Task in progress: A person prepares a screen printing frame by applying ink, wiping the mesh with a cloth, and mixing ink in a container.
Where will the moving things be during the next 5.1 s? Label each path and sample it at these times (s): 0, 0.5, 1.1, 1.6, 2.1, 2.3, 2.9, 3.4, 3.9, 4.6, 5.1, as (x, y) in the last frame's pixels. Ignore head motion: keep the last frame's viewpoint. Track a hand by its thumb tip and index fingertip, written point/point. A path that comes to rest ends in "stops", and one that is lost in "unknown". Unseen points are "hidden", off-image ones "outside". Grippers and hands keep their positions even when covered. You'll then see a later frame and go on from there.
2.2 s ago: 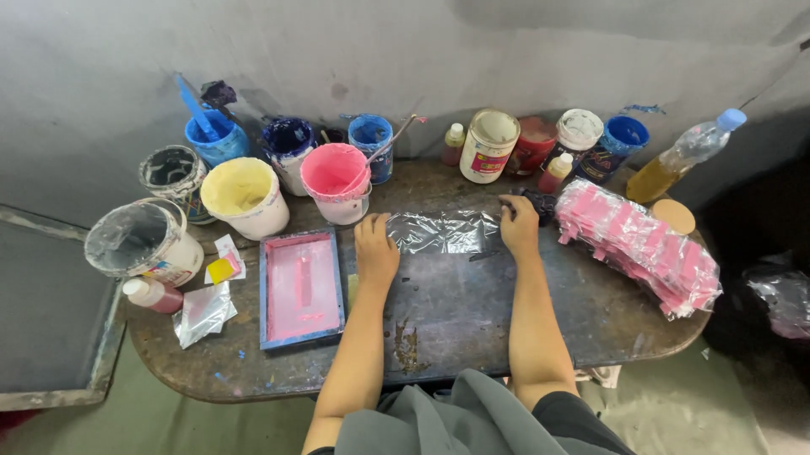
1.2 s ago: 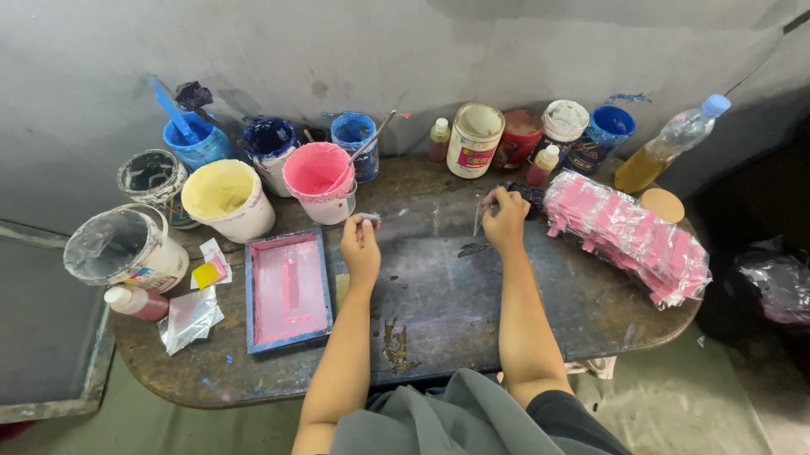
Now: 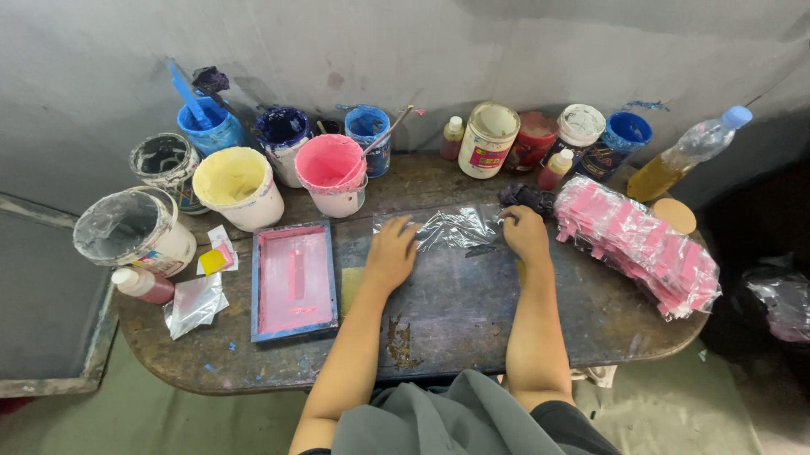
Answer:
clear plastic sheet: (445, 227) (440, 229) (433, 232) (428, 236) (435, 237) (414, 235) (405, 237) (406, 237) (403, 237) (358, 233) (358, 233)
left hand: (413, 244)/(419, 228) (425, 260)/(418, 235) (371, 233)/(368, 204) (362, 245)/(352, 220) (394, 255)/(404, 237) (369, 251)/(380, 233) (417, 252)/(407, 227) (416, 249)/(401, 223) (414, 245)/(399, 223) (414, 244)/(402, 218) (242, 304)/(221, 299)
right hand: (512, 221)/(499, 218) (499, 228)/(496, 225) (489, 209)/(487, 205) (490, 211)/(486, 206) (487, 215)/(490, 199) (470, 224)/(465, 205) (439, 236)/(435, 223) (451, 235)/(450, 213) (454, 225)/(448, 212) (474, 207)/(466, 201) (368, 273)/(358, 263)

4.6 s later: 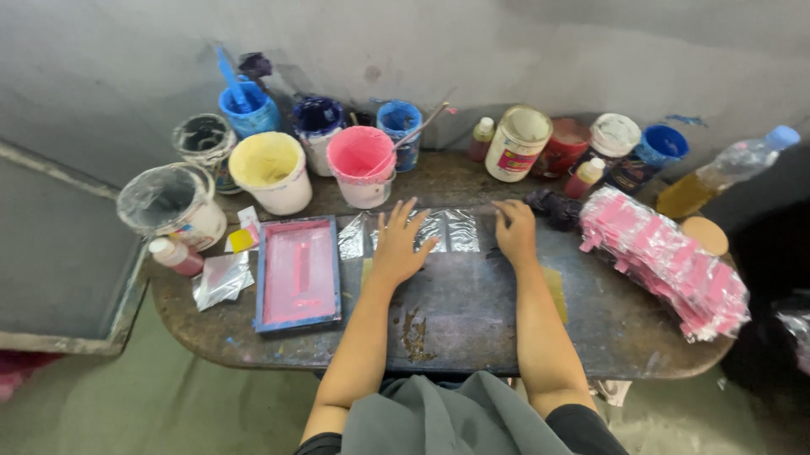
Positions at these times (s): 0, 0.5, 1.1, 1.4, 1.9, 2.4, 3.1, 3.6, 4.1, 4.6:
blue screen printing frame with pink mesh: (299, 273) (299, 273) (317, 281) (400, 264) (455, 221) (455, 221) (467, 224) (471, 221) (474, 220) (463, 226)
left hand: (438, 239)/(427, 213) (266, 283)/(246, 276) (267, 312)/(268, 301) (360, 293)/(354, 279) (418, 226)/(417, 225) (419, 222)/(417, 223) (428, 232)/(429, 230) (432, 230)/(433, 224) (434, 231)/(436, 222) (427, 230)/(427, 228)
right hand: (499, 209)/(491, 202) (389, 265)/(380, 254) (370, 290)/(364, 264) (445, 263)/(443, 252) (489, 220)/(491, 213) (489, 221)/(493, 213) (500, 222)/(501, 213) (505, 221)/(506, 213) (508, 220)/(509, 212) (498, 225)/(500, 216)

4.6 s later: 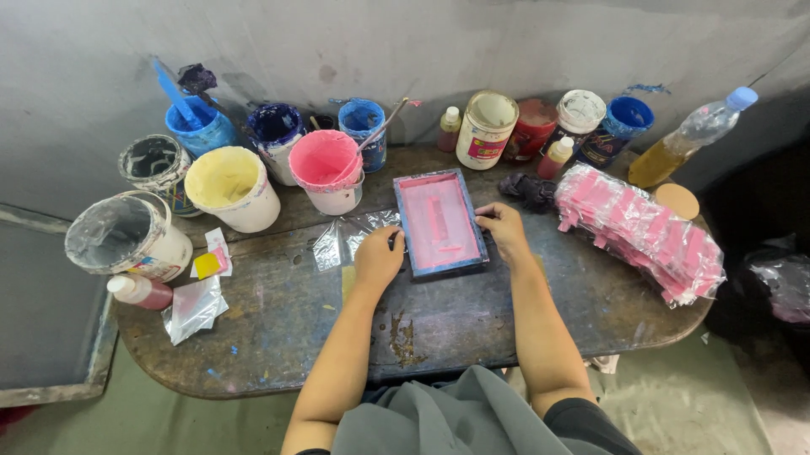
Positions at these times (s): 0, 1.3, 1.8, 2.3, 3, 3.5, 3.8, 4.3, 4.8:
left hand: (402, 235)/(402, 233) (408, 240)/(402, 230) (404, 239)/(403, 229) (398, 237)/(404, 229) (397, 236)/(402, 234) (395, 235)/(398, 233) (380, 235)/(381, 229) (208, 309)/(206, 298) (194, 319)/(176, 304)
right hand: (474, 219)/(475, 209) (475, 223)/(474, 208) (474, 221)/(476, 203) (473, 222)/(474, 204) (472, 223)/(473, 205) (475, 217)/(476, 202) (468, 212)/(464, 206) (281, 278)/(262, 274) (200, 283)/(187, 269)

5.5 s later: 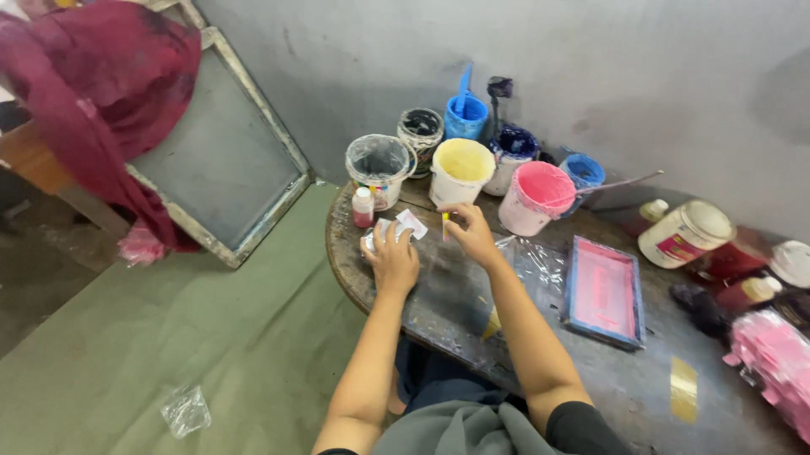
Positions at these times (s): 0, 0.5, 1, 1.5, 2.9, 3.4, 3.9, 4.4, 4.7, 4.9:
small yellow squeegee: (445, 220) (523, 248) (552, 270) (654, 290) (639, 322) stops
white tub of pink ink: (537, 197) (537, 197) (537, 197) (537, 197) (531, 196) (536, 200) (553, 216) stops
long ink-coated stirring stick: (610, 186) (610, 186) (610, 186) (610, 186) (610, 186) (587, 213) (649, 232) (666, 238) (663, 242) (661, 246)
small pink-stained plastic scrap: (445, 231) (501, 253) (440, 224) (430, 225) stops
left hand: (409, 248)/(410, 233) (474, 273)/(476, 245) (432, 228)/(431, 221) (529, 267)/(536, 255) (552, 234)/(515, 194) (557, 233)/(522, 188) (565, 238)/(549, 188) stops
right hand: (443, 225)/(440, 211) (533, 243)/(523, 230) (562, 268)/(554, 255) (650, 288)/(658, 278) (621, 246)/(627, 229) (625, 213)/(614, 209) (706, 251)/(684, 246) (712, 255)/(695, 255) (706, 254)/(691, 256) (701, 253)/(686, 257)

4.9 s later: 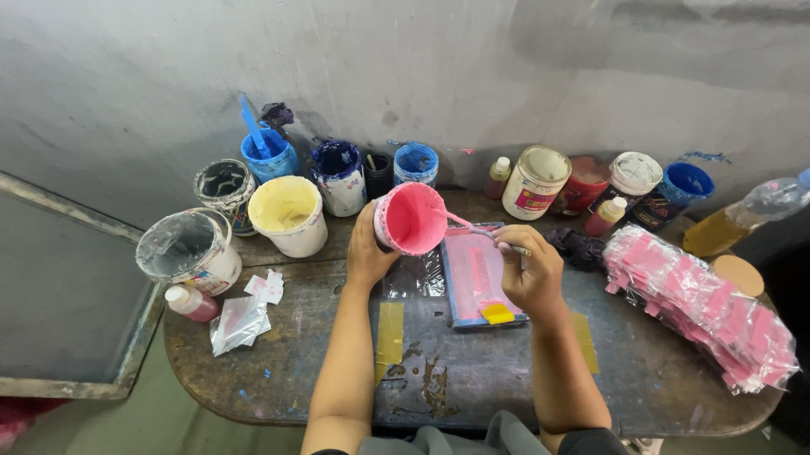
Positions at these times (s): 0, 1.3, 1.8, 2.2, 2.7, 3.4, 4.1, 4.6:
long ink-coated stirring stick: (482, 233) (446, 241) (439, 231) (448, 231) (448, 231) (407, 269) (421, 251) (427, 241)
right hand: (504, 240)/(496, 245) (465, 238)/(457, 248) (457, 238)/(446, 243) (466, 236)/(459, 242) (464, 243)/(457, 245) (426, 290)/(413, 294) (440, 266)/(432, 268) (445, 255)/(437, 259)

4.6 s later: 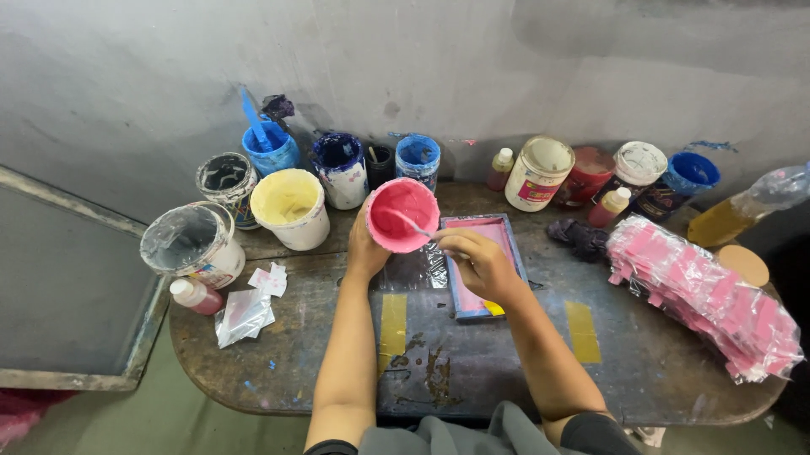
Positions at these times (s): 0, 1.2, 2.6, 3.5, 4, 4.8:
long ink-coated stirring stick: (428, 233) (436, 234) (460, 223) (475, 210) (520, 197) (502, 203)
right hand: (446, 246)/(438, 250) (457, 242)/(450, 248) (482, 221)/(473, 233) (542, 190)/(527, 198) (603, 186)/(588, 193) (573, 182)/(564, 192)

